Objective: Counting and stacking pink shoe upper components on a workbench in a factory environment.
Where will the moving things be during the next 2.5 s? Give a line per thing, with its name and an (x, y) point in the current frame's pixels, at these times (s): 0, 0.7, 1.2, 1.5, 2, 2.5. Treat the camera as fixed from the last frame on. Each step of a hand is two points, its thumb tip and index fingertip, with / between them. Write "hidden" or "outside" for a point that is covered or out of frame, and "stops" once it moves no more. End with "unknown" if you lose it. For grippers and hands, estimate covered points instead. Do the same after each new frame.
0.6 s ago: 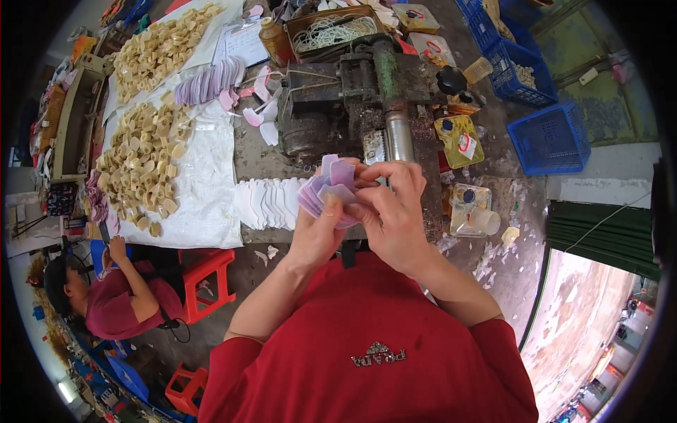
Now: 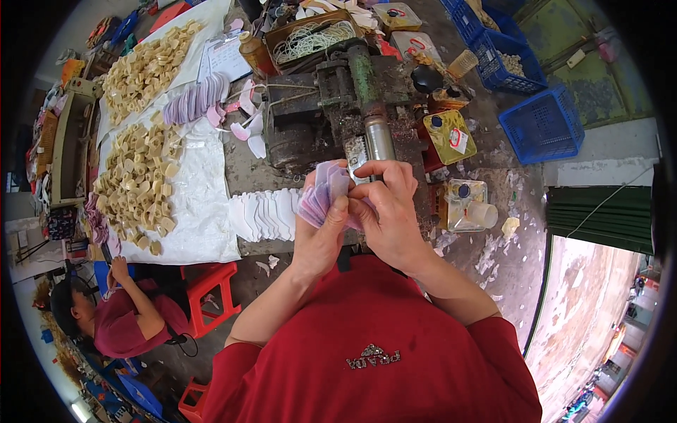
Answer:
stack of pink shoe upper pieces: (328, 194) (300, 183) (338, 204) (265, 203) (214, 218) (227, 194)
left hand: (345, 198)/(334, 162) (321, 189)/(319, 167) (337, 216)/(338, 190) (270, 234)/(275, 214) (219, 225)/(208, 213) (233, 204)/(216, 181)
right hand: (350, 203)/(356, 196) (432, 165)/(431, 162) (429, 162)/(430, 157) (435, 148)/(435, 145) (441, 134)/(441, 128) (125, 196)/(131, 178)

